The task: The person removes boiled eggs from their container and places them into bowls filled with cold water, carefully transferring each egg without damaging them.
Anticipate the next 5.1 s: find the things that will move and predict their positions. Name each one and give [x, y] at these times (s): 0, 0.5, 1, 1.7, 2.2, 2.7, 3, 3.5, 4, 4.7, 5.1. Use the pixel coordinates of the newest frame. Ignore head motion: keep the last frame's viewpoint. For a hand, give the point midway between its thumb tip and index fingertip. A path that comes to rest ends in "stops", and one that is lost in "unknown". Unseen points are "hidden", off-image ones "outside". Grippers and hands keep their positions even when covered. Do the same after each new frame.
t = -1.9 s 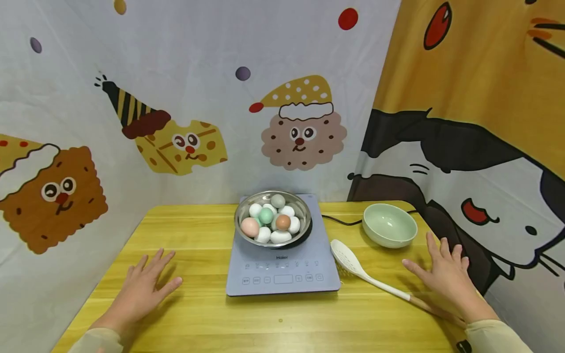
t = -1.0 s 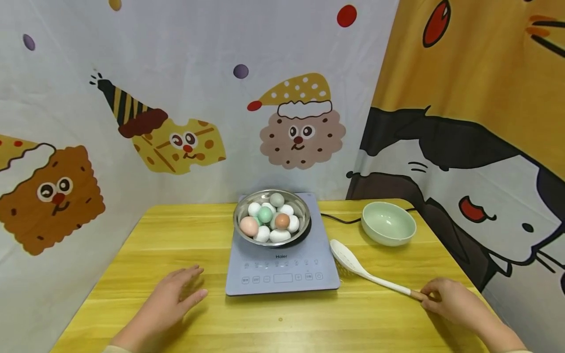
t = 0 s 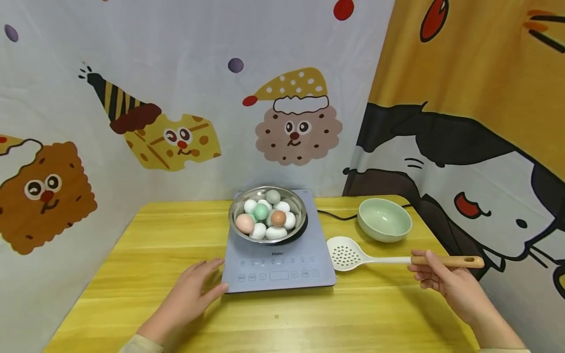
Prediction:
white slotted spoon with wooden handle: [387, 260] [389, 234] [325, 201] [310, 211] [305, 215] [312, 219] [317, 217] [363, 205] [429, 225] [421, 222] [423, 202]
brown egg: [278, 218] [278, 218] [278, 218] [263, 231] [258, 232] [263, 230] [268, 225] [309, 200] [378, 212] [377, 219] [377, 219]
right hand: [424, 256] [424, 230] [349, 205] [340, 213] [337, 215] [342, 210] [348, 207] [403, 197] [471, 220] [448, 221] [442, 222]

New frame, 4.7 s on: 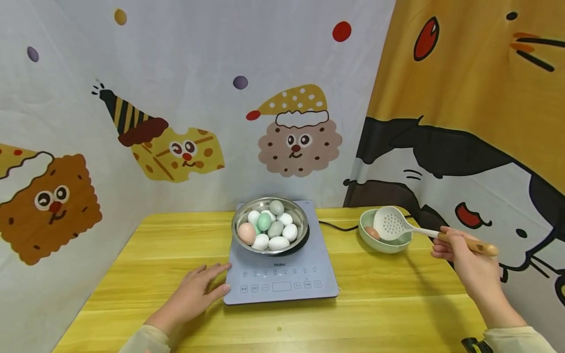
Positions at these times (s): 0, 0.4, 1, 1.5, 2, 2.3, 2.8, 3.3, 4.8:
white slotted spoon with wooden handle: [421, 231] [422, 211] [368, 207] [285, 218] [285, 228] [296, 232] [304, 232] [410, 223] [406, 221]
pale pink egg: [246, 233] [246, 233] [246, 233] [246, 233] [252, 236] [258, 236] [261, 231] [363, 210] [375, 233]
right hand: [447, 230] [441, 231] [404, 215] [305, 234] [311, 231] [329, 225] [348, 224] [458, 221] [423, 260]

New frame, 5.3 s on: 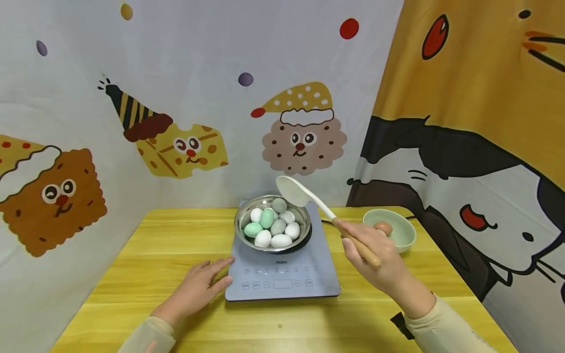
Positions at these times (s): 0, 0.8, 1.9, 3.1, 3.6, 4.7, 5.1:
white slotted spoon with wooden handle: [320, 204] [298, 217] [301, 235] [426, 234] [426, 227] [323, 203] [310, 205]
mint green egg: [267, 219] [261, 226] [263, 232] [379, 220] [379, 232] stops
right hand: [344, 235] [327, 231] [343, 230] [471, 238] [454, 237] [349, 227] [326, 230]

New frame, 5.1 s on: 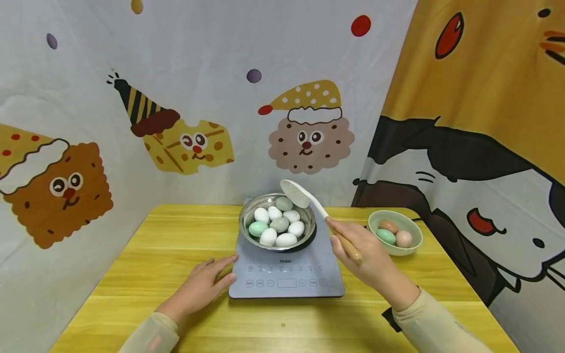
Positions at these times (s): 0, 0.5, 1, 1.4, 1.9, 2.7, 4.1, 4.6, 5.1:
white slotted spoon with wooden handle: [317, 206] [308, 205] [300, 211] [295, 223] [301, 222] [309, 227] [347, 219] [436, 237] [436, 237]
grey egg: [283, 203] [278, 203] [269, 214] [265, 228] [264, 229] [262, 232] [294, 206] [379, 216] [380, 224]
right hand: [332, 231] [325, 227] [322, 233] [317, 248] [326, 242] [342, 245] [394, 218] [489, 240] [476, 238]

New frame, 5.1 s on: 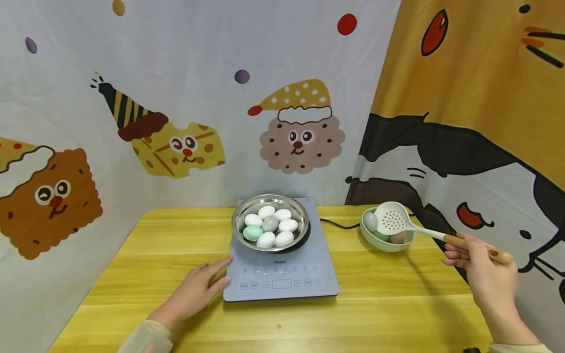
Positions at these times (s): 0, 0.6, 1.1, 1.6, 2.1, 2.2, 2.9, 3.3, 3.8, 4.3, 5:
white slotted spoon with wooden handle: [426, 232] [398, 216] [322, 208] [315, 213] [303, 224] [303, 224] [305, 220] [300, 227] [293, 225] [297, 228] [311, 227]
white egg: [266, 240] [266, 240] [266, 240] [266, 240] [266, 240] [266, 240] [266, 240] [266, 240] [258, 240] [257, 239] [260, 228]
right hand: [465, 232] [436, 226] [353, 222] [341, 227] [328, 241] [329, 240] [335, 233] [329, 246] [324, 234] [329, 229] [350, 219]

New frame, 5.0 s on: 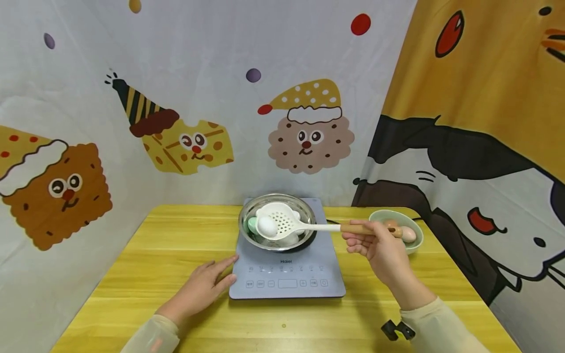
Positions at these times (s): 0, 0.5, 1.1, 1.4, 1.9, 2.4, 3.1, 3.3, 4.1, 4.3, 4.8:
white slotted spoon with wooden handle: [319, 227] [392, 220] [436, 235] [440, 228] [342, 213] [288, 221] [295, 235] [303, 236] stops
white egg: [267, 227] [337, 206] [384, 223] [379, 224] stops
mint green egg: [252, 226] [252, 226] [252, 226] [252, 226] [252, 226] [252, 226] [258, 237] [259, 238] [261, 239] [261, 239] [261, 234]
right hand: [359, 221] [442, 220] [476, 236] [469, 236] [379, 228] [305, 241] [319, 248] [334, 239] [331, 247] [330, 250] [342, 238]

